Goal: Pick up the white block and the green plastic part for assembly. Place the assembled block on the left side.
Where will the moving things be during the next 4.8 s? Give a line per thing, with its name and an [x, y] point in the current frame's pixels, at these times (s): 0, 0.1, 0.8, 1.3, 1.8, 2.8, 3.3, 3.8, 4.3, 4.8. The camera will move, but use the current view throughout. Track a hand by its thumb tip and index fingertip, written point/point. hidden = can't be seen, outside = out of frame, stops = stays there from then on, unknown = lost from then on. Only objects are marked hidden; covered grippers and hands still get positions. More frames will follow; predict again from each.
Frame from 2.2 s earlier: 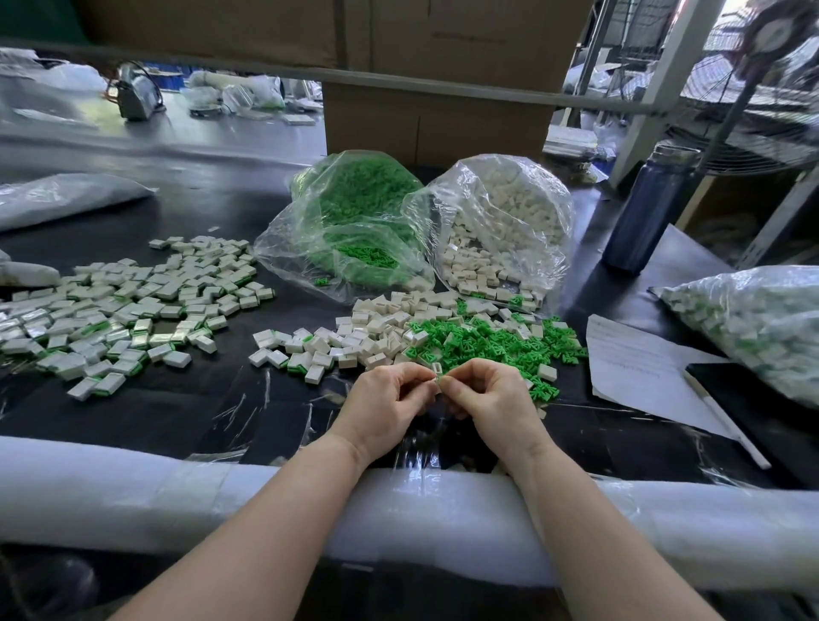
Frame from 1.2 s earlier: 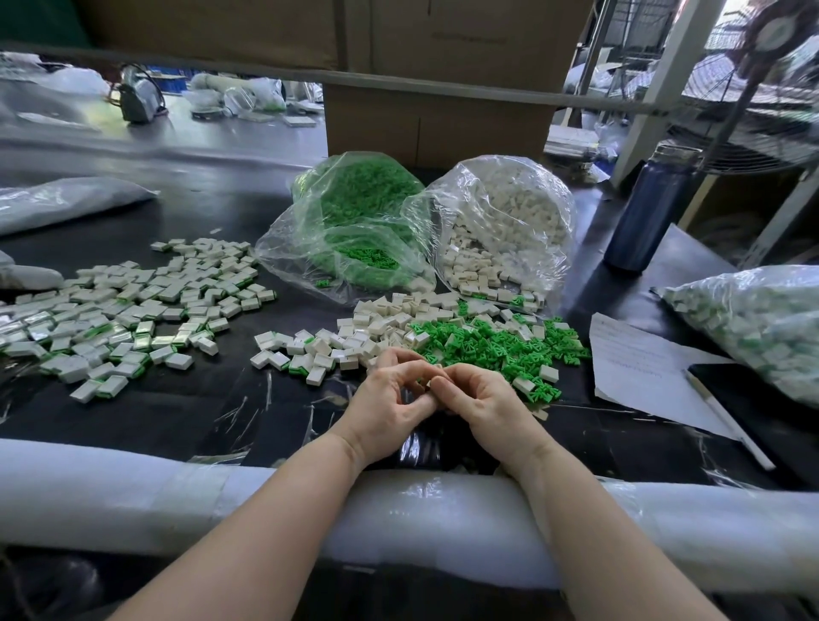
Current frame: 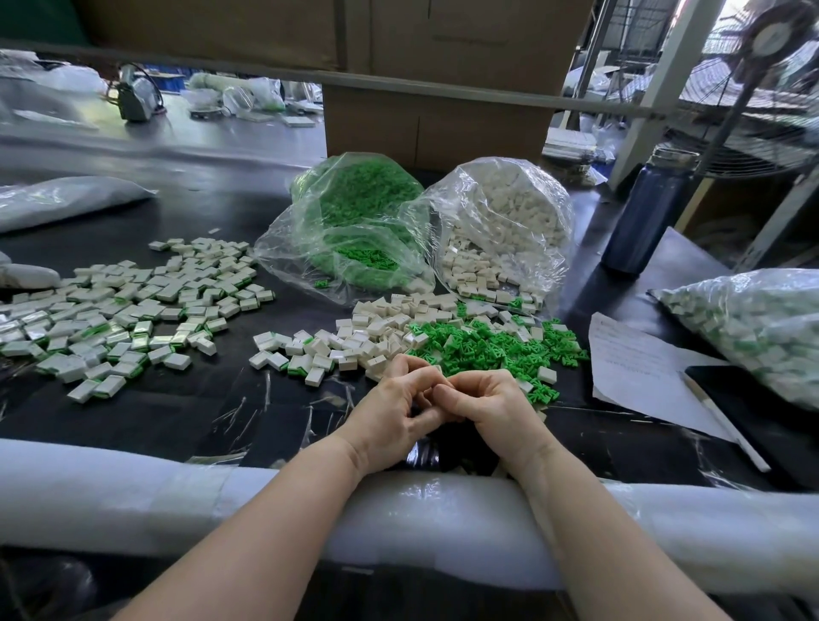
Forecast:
white block with green insert: hidden hidden hidden hidden hidden hidden [434, 387] [433, 390] [367, 365] [308, 342]
left hand: [450, 407]/[456, 398] [450, 406]/[455, 398] [450, 408]/[456, 400] [447, 410]/[454, 402] [445, 408]/[454, 401] [448, 395]/[456, 387] [439, 397]/[443, 384] [440, 399]/[438, 380] [365, 344]/[362, 325] [352, 358]/[321, 339]
right hand: [428, 390]/[423, 399] [428, 391]/[423, 401] [429, 394]/[426, 401] [427, 393]/[426, 404] [429, 389]/[423, 400] [433, 372]/[422, 391] [435, 384]/[435, 381] [436, 381]/[437, 389] [459, 368]/[462, 377] [473, 370]/[473, 376]

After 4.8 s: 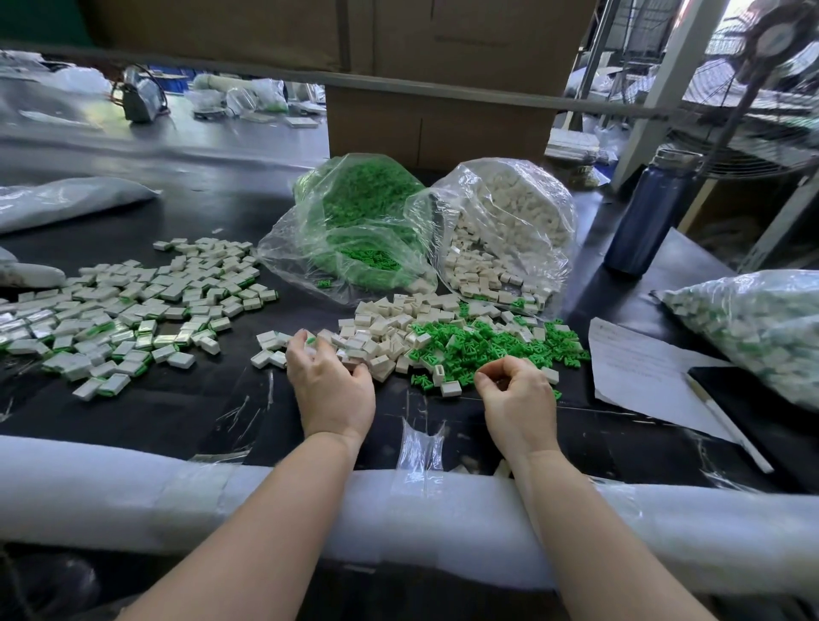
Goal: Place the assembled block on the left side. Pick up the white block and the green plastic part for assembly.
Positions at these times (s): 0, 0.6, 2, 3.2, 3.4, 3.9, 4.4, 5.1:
white block: [381, 368] hidden hidden [430, 387] [431, 387] [431, 385] hidden hidden
left hand: [355, 358]/[324, 339] [385, 364]/[377, 357] [410, 373]/[408, 358] [434, 392]/[437, 380] [434, 393]/[437, 379] [433, 388]/[436, 383] [436, 401]/[443, 398] [439, 396]/[445, 389]
right hand: [475, 370]/[475, 376] [490, 378]/[483, 364] [454, 381]/[462, 386] [441, 385]/[442, 381] [442, 386]/[442, 382] [439, 386]/[437, 384] [439, 403]/[441, 394] [438, 397]/[440, 390]

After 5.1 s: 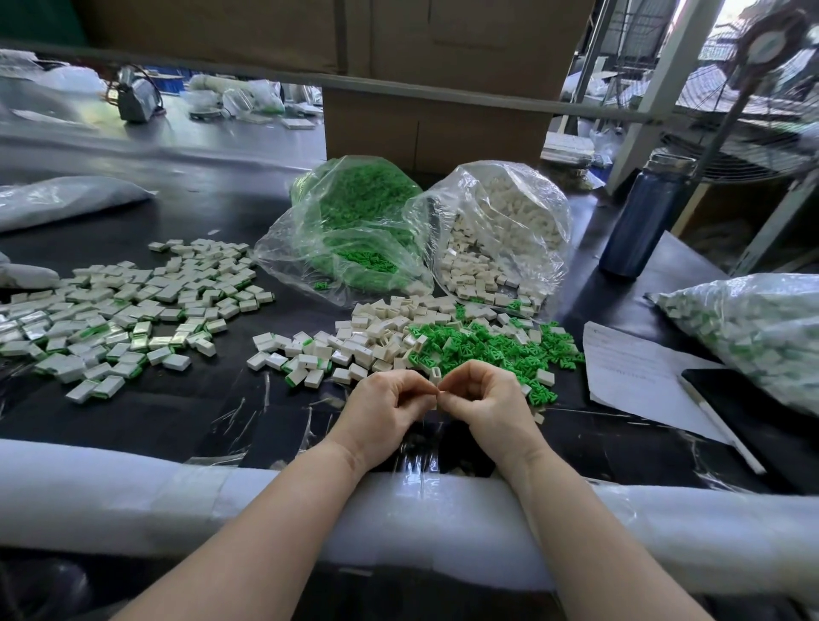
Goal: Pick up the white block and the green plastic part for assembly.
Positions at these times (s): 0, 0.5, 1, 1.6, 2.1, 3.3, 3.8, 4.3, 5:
right hand: [434, 399]/[437, 392] [433, 385]/[435, 387] [428, 393]/[433, 402] [427, 391]/[434, 394] [427, 378]/[417, 379] [426, 387]/[411, 402] [428, 389]/[420, 409] [427, 387]/[415, 407] [428, 388]/[420, 412]

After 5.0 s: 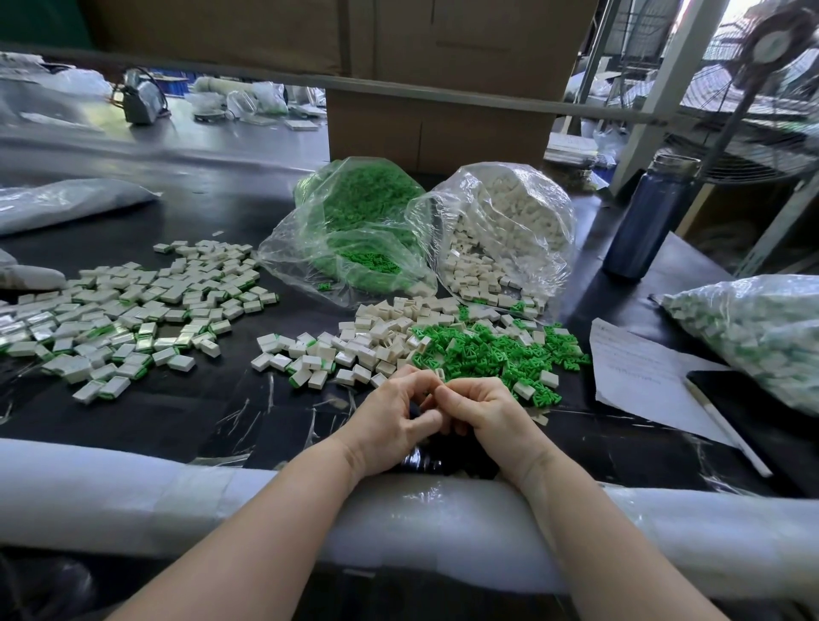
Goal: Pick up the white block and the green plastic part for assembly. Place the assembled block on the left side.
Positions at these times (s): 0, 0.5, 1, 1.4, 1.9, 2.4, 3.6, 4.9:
white block: hidden hidden hidden [431, 393] [434, 394] [365, 353] hidden hidden
green plastic part: hidden hidden hidden [432, 388] [434, 390] [362, 352] hidden hidden
white block: hidden hidden hidden hidden hidden [384, 383] [384, 383] [430, 395]
left hand: [445, 411]/[452, 407] [446, 412]/[452, 406] [448, 397]/[451, 389] [437, 398]/[439, 383] [443, 404]/[437, 386] [368, 350]/[363, 327] [380, 370]/[369, 358] [434, 394]/[435, 385]
right hand: [431, 389]/[424, 413] [429, 391]/[420, 412] [435, 371]/[415, 394] [434, 385]/[432, 381] [435, 390]/[441, 395] [462, 372]/[462, 376] [437, 392]/[429, 366] [438, 392]/[434, 385]

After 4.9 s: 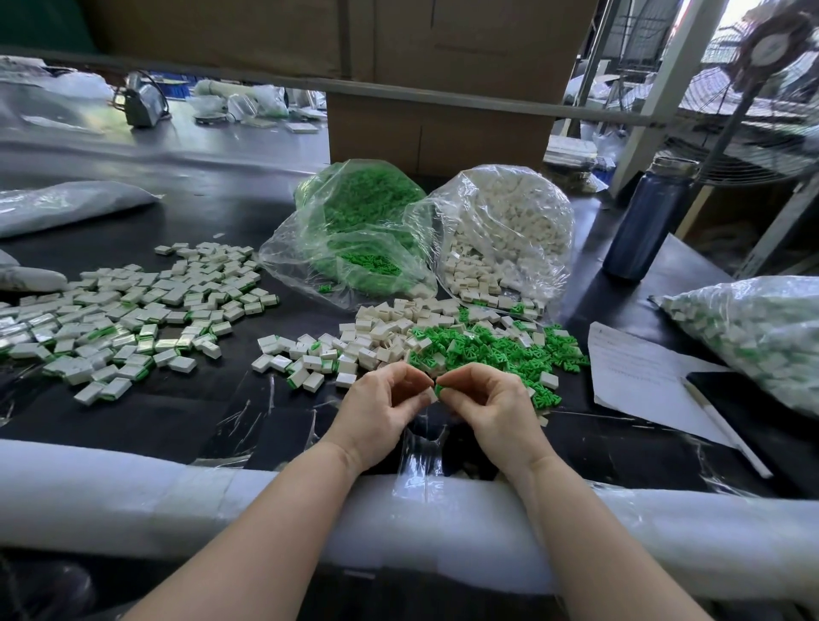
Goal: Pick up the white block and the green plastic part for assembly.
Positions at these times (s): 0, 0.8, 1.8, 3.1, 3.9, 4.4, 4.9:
left hand: [434, 395]/[436, 386] [430, 399]/[438, 393] [442, 409]/[441, 389] [434, 394]/[435, 386] [435, 398]/[443, 399] [429, 400]/[439, 398] [444, 405]/[450, 395]
right hand: [439, 394]/[435, 386] [433, 402]/[434, 393] [436, 392]/[437, 390] [437, 392]/[438, 391] [433, 393]/[438, 397] [429, 400]/[435, 401] [427, 390]/[415, 399]

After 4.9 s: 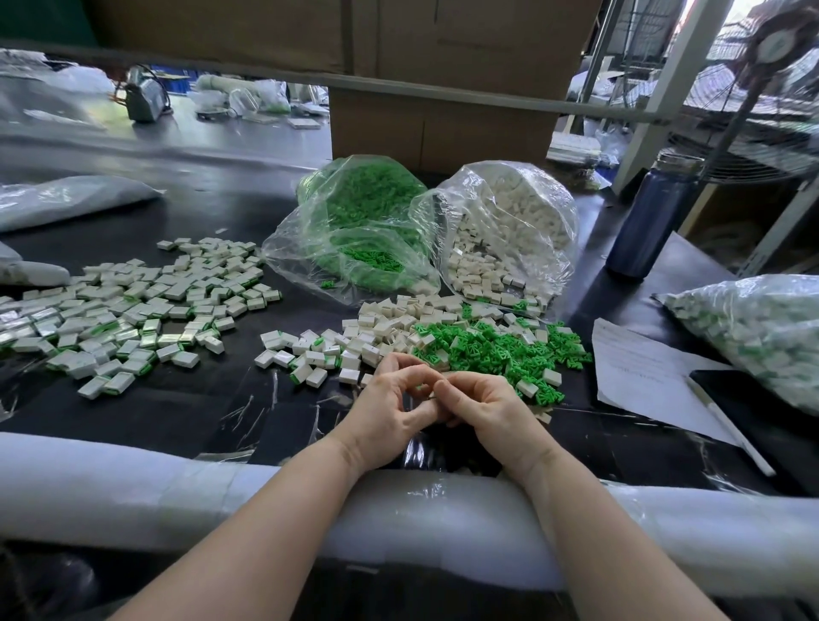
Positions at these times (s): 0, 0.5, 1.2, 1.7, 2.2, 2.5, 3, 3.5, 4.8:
right hand: [430, 386]/[418, 395] [434, 393]/[418, 396] [435, 396]/[424, 404] [435, 395]/[426, 406] [436, 396]/[425, 406] [432, 394]/[422, 403] [435, 396]/[426, 408] [443, 372]/[430, 384] [439, 382]/[439, 389]

